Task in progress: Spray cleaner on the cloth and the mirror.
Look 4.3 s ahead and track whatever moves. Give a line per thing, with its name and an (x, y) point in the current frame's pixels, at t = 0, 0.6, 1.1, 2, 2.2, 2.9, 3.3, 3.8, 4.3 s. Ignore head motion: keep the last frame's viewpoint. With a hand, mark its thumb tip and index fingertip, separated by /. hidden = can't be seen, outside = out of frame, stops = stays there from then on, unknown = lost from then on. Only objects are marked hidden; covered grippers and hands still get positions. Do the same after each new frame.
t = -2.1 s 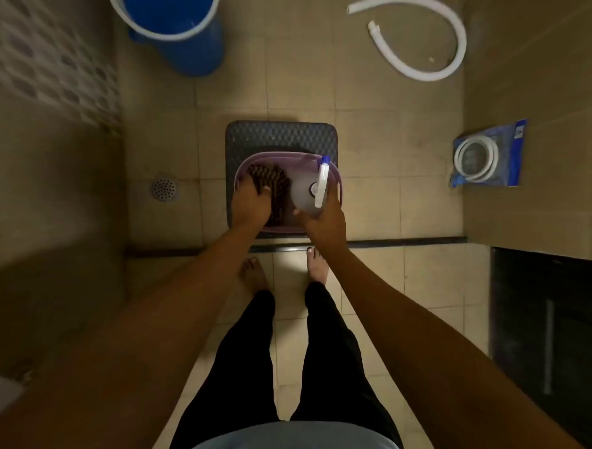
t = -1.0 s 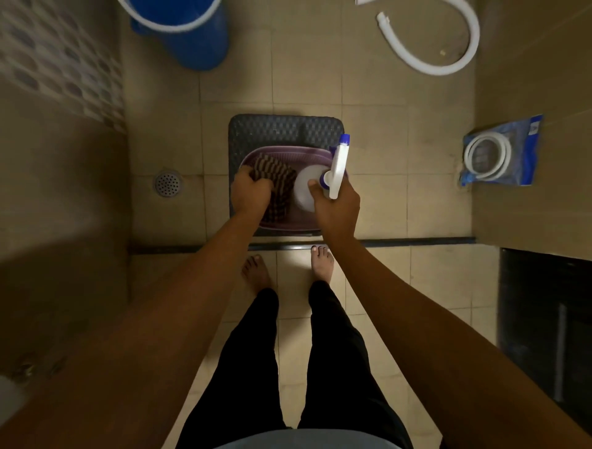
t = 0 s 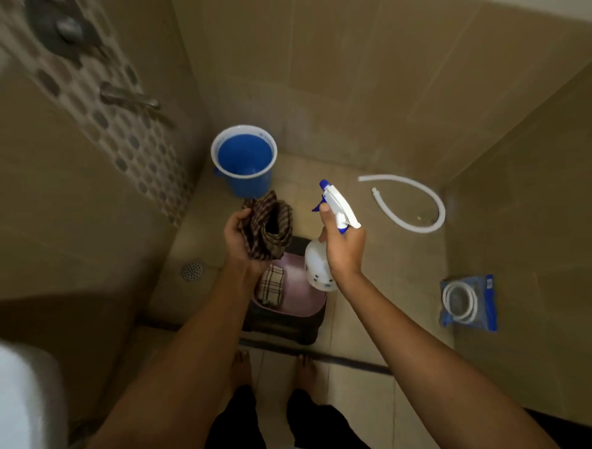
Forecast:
dark checkered cloth: (266, 228) (157, 236) outside hidden hidden hidden hidden hidden hidden
white spray bottle with blue nozzle: (329, 244) (270, 220) (19, 409) hidden hidden hidden hidden hidden hidden
left hand: (255, 208)/(275, 203) (56, 212)/(165, 175) outside unknown
right hand: (324, 205)/(321, 217) (245, 154)/(248, 175) outside unknown

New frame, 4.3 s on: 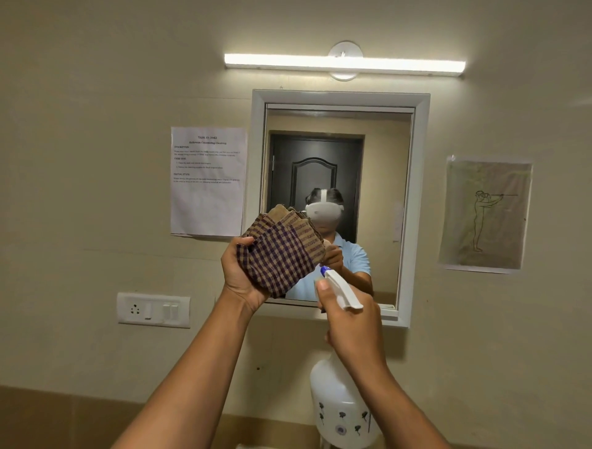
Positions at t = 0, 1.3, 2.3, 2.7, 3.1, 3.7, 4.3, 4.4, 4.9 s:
dark checkered cloth: (279, 251) (227, 243) (209, 243) (226, 247) (227, 258) (190, 265) (228, 272) (232, 274) (204, 281)
white spray bottle with blue nozzle: (344, 368) (414, 226) (315, 266) (394, 275) (374, 307) (289, 336) (395, 357) (395, 371) (299, 392)
left hand: (255, 238)/(274, 231) (201, 233)/(214, 217) (182, 231)/(202, 216) (201, 236)/(220, 223) (204, 247)/(221, 235) (161, 255)/(186, 237) (204, 261)/(224, 248) (209, 264)/(229, 250) (182, 272)/(201, 256)
right hand: (322, 278)/(321, 298) (425, 139)/(417, 163) (308, 186)/(304, 206) (399, 195)/(395, 217) (374, 228)/(370, 246) (282, 254)/(280, 268) (398, 278)/(394, 302) (395, 288)/(392, 310) (287, 305)/(290, 321)

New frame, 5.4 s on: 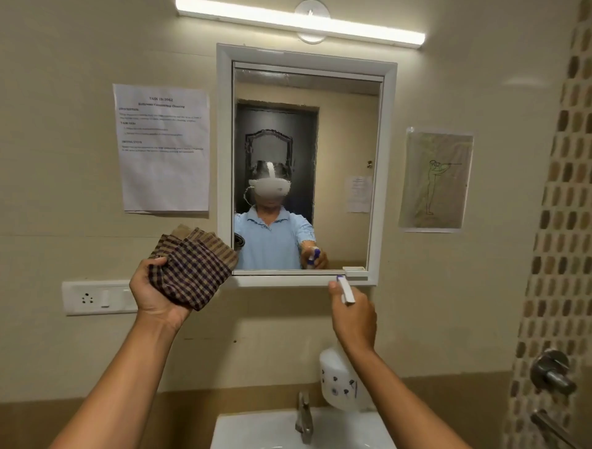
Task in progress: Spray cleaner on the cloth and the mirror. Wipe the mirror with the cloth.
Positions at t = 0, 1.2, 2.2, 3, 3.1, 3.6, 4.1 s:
dark checkered cloth: (191, 267) (402, 348) outside outside outside outside outside
white spray bottle with blue nozzle: (345, 356) outside outside outside outside outside outside
left hand: (171, 259)/(183, 242) (382, 335)/(395, 322) outside outside outside outside outside
right hand: (336, 280)/(334, 297) (548, 371)/(548, 397) outside outside outside outside outside

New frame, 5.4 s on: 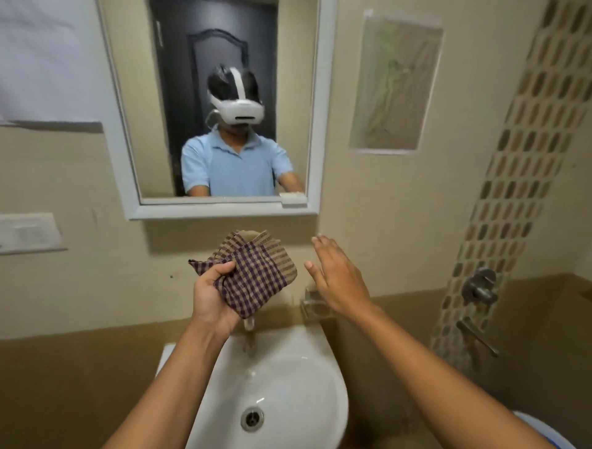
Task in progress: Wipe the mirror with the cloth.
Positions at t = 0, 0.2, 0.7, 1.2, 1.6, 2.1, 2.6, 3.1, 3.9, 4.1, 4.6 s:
dark checkered cloth: (250, 271) (208, 230) (126, 94) outside outside outside outside outside outside outside outside
left hand: (238, 267)/(255, 254) (199, 225)/(214, 211) (139, 91)/(153, 76) outside outside outside (324, 3)/outside (318, 43)/outside outside (188, 7)/outside (265, 15)/outside
right hand: (308, 259)/(314, 234) (288, 222)/(296, 195) (295, 111)/(304, 75) (316, 46)/(323, 9) (316, 49)/(321, 11) (336, 77)/(323, 16) (333, 77)/(324, 14) (333, 91)/(327, 30) (332, 98)/(325, 33) (331, 97)/(326, 33) (333, 92)/(328, 28)

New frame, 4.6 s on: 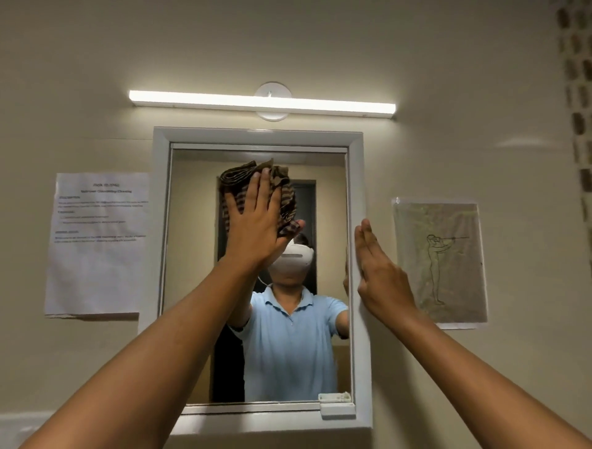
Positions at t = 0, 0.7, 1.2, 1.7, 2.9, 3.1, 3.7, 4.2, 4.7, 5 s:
dark checkered cloth: (259, 197) (329, 237) (324, 281) (269, 208) (284, 268) (325, 274) (319, 306) (220, 285) (190, 326) (224, 348)
left hand: (300, 220)/(277, 180) (362, 266)/(347, 225) (354, 312)/(345, 265) (298, 232)/(287, 197) (322, 291)/(301, 249) (353, 300)/(342, 259) (351, 337)/(338, 286) (253, 312)/(238, 267) (227, 350)/(207, 302) (265, 373)/(241, 321)
right hand: (372, 277)/(359, 225) (371, 279)/(357, 239) (368, 288)/(361, 244) (372, 297)/(360, 245) (369, 304)/(359, 249) (370, 308)/(362, 256) (371, 316)/(363, 264) (370, 324)/(359, 268) (369, 330)/(358, 274) (374, 356)/(360, 292)

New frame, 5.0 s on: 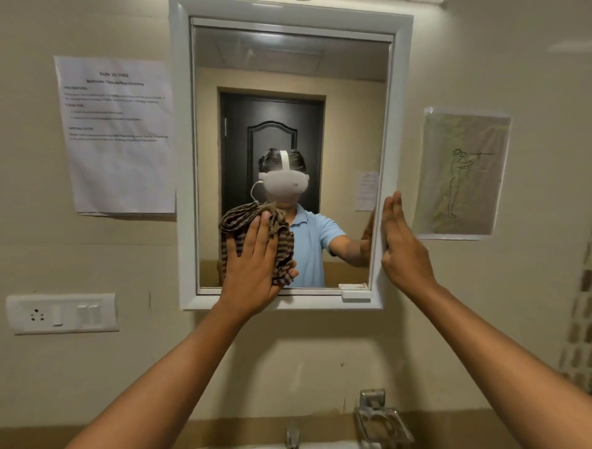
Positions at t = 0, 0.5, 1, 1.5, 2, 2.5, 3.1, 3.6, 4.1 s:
dark checkered cloth: (257, 243) (351, 232) (355, 254) (347, 244) (339, 249) (257, 256) (213, 284) (280, 308) (231, 431)
left hand: (294, 265)/(271, 222) (386, 259)/(368, 212) (385, 285)/(373, 241) (369, 268)/(367, 233) (353, 276)/(353, 242) (276, 278)/(272, 240) (247, 317)/(226, 266) (290, 337)/(296, 294) (225, 405)/(243, 404)
right hand: (393, 254)/(388, 197) (384, 259)/(391, 211) (387, 257)/(391, 216) (391, 262)/(388, 216) (391, 267)/(388, 222) (371, 261)/(390, 224) (371, 265)/(387, 225) (374, 271)/(385, 229) (375, 327)/(376, 285)

